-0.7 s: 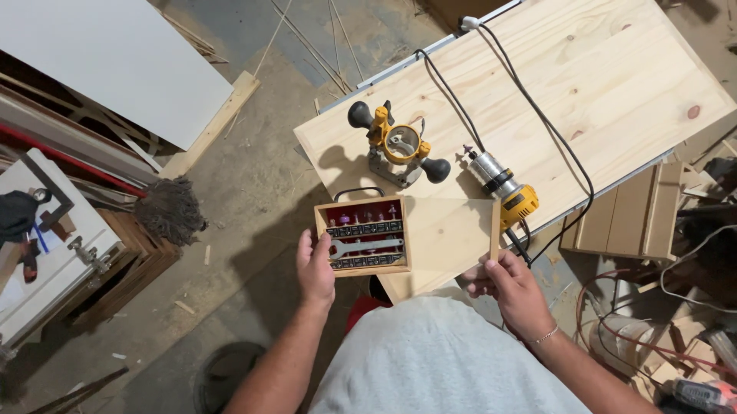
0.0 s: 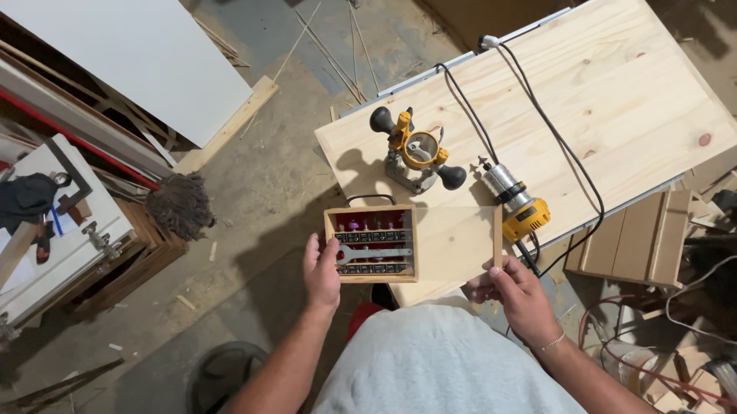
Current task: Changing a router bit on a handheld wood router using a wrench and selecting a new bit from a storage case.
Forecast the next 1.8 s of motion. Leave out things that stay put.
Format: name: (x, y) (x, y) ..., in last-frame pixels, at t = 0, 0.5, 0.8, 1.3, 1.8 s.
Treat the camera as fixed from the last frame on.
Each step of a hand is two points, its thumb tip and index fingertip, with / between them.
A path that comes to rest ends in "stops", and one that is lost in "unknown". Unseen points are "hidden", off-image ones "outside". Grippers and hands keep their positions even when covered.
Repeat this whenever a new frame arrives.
wooden router bit case: (371, 244) (402, 254) (415, 262) (409, 292) (339, 279)
clear sliding lid with wooden edge: (457, 238) (405, 253) (417, 262) (410, 290) (340, 277)
left hand: (332, 242)/(319, 233) (363, 250)/(364, 246) (373, 261)/(355, 250) (387, 324)/(380, 323) (315, 322)/(317, 316)
right hand: (492, 269)/(482, 271) (458, 285)/(451, 248) (460, 278)/(455, 252) (449, 284)/(432, 271) (378, 265)/(364, 250)

